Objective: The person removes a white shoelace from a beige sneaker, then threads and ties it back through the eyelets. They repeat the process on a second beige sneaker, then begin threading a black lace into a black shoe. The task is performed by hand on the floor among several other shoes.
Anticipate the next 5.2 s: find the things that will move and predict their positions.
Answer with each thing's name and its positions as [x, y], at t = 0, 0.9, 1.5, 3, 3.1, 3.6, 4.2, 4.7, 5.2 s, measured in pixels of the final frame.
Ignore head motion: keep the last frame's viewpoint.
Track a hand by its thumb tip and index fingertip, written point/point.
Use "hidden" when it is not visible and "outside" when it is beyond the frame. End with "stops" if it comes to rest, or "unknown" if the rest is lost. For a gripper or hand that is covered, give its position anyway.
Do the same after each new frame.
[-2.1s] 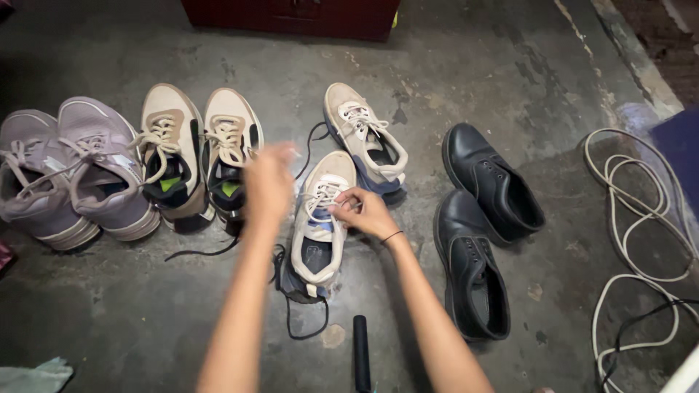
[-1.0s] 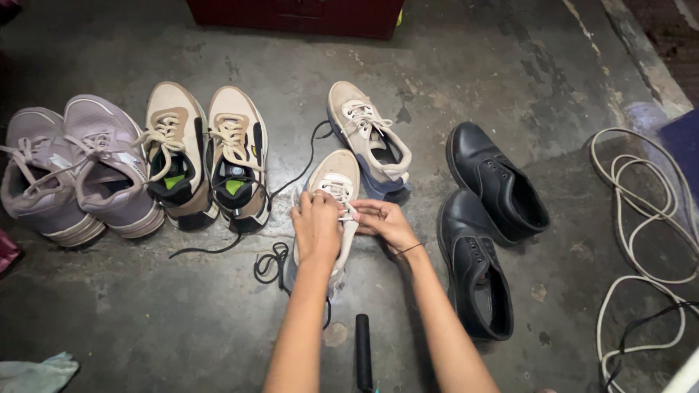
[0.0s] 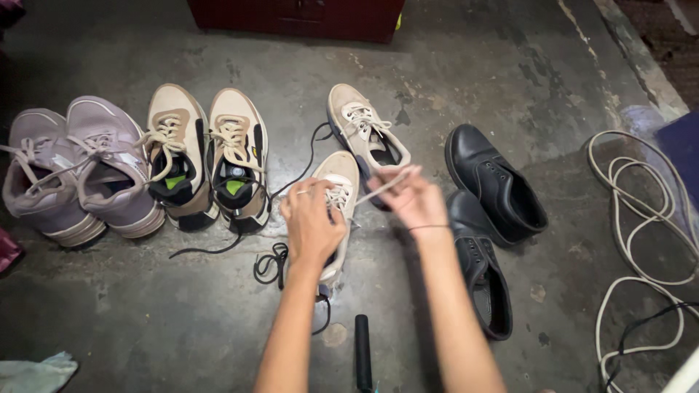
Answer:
white shoelace: [352, 201] [339, 204] [329, 200] [311, 202] [325, 202] [329, 207] [324, 210] [322, 192] [324, 189]
left hand: [333, 214]/[329, 186] [310, 226]/[299, 203] [332, 238]/[335, 221] [202, 158]/[197, 152] [228, 163]/[227, 147] [283, 209]/[288, 209] [293, 207]/[285, 217] [298, 160]/[308, 164] [319, 195]/[329, 192]
right hand: [409, 175]/[403, 172] [367, 201]/[369, 192] [335, 205]/[331, 199] [338, 221]/[348, 187] [342, 226]/[352, 198] [373, 211]/[379, 208] [391, 203]/[387, 208] [320, 196]/[316, 198] [314, 177]/[311, 179]

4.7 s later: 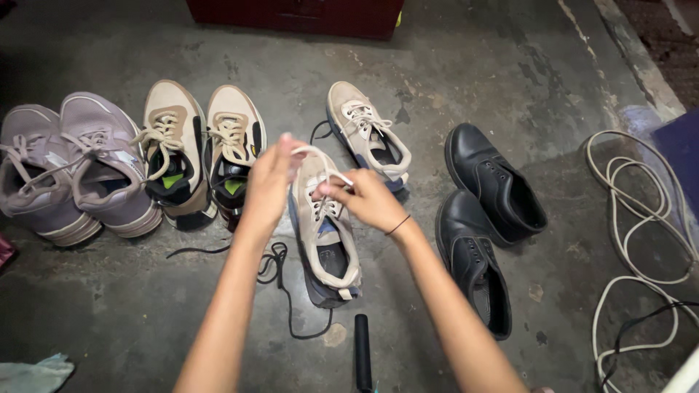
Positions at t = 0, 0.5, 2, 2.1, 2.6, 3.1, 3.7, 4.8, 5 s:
white shoelace: [324, 188] [326, 185] [325, 196] [326, 197] [324, 209] [324, 217] [322, 211] [321, 212] [319, 200]
left hand: [300, 155]/[310, 159] [319, 191]/[330, 188] [288, 175]/[304, 186] [285, 186]/[298, 195] [307, 216]/[288, 185] [294, 229]/[300, 226] [311, 210]/[321, 201] [316, 211]/[306, 189] [315, 219]/[327, 195]
right hand: [323, 192]/[318, 194] [318, 173]/[315, 175] [366, 192]/[363, 190] [381, 190]/[376, 192] [351, 217]/[354, 196] [360, 224]/[363, 219] [337, 205]/[329, 198] [332, 217]/[333, 210] [331, 219]/[337, 215]

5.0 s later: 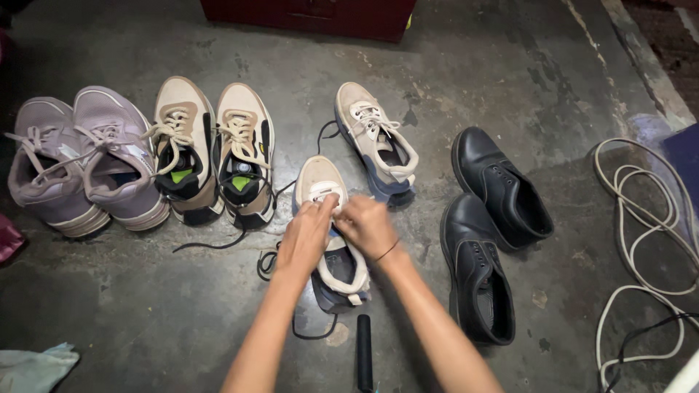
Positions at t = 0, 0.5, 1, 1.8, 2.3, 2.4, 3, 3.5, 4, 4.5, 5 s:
beige sneaker with blue heel: [333, 231] [332, 232] [331, 232] [328, 121] [298, 148] [295, 151] [324, 153] stops
white shoelace: [327, 201] [327, 205] [330, 216] [314, 133] stops
beige sneaker with blue heel: [376, 139] [376, 139] [376, 139] [383, 150] [358, 149] [347, 150] [367, 154] stops
black leather shoe: [501, 186] [501, 186] [501, 186] [501, 186] [501, 186] [501, 186] [501, 186] [501, 186] [516, 180] [535, 178] [458, 211]
left hand: [322, 219]/[334, 196] [326, 203]/[328, 208] [322, 221]/[301, 210] [342, 178]/[348, 154] [309, 181]/[310, 177] [309, 183]/[308, 178] [330, 170]/[333, 152] [413, 179]/[417, 166] [456, 196]/[465, 179] [455, 205]/[464, 187] [360, 212]/[355, 201]
right hand: [338, 219]/[344, 216] [333, 223]/[334, 216] [360, 220]/[368, 207] [396, 183]/[413, 178] [353, 187]/[372, 178] [341, 188]/[357, 177] [364, 191]/[377, 163] [437, 207]/[452, 181] [516, 211]/[539, 189] [538, 203]/[552, 202] [430, 233]/[439, 240]

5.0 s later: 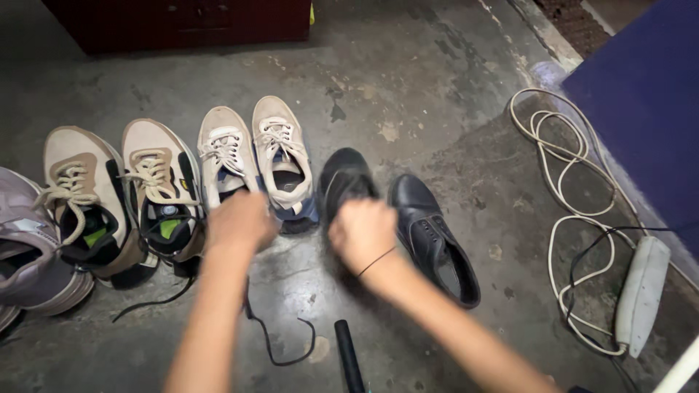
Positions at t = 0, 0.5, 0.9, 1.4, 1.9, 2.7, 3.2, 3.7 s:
black leather shoe: [349, 205] [345, 214] [336, 219] [336, 219] [336, 219] [336, 219] [336, 219] [340, 214]
black shoelace: [268, 338] [267, 340] [287, 232] [257, 163] [266, 189] [299, 161] [323, 180] [371, 177]
left hand: [267, 227]/[260, 217] [248, 278]/[244, 274] [279, 216]/[273, 214] [176, 154]/[193, 181] [238, 168]/[235, 168] [246, 171]/[237, 168] [315, 170]/[305, 155] [319, 227]/[319, 209]
right hand: [342, 229]/[353, 233] [307, 233]/[328, 222] [285, 220]/[275, 207] [354, 165]/[350, 178] [346, 173]/[364, 127] [365, 151]/[381, 117] [319, 179]/[317, 163] [422, 111]/[424, 110]

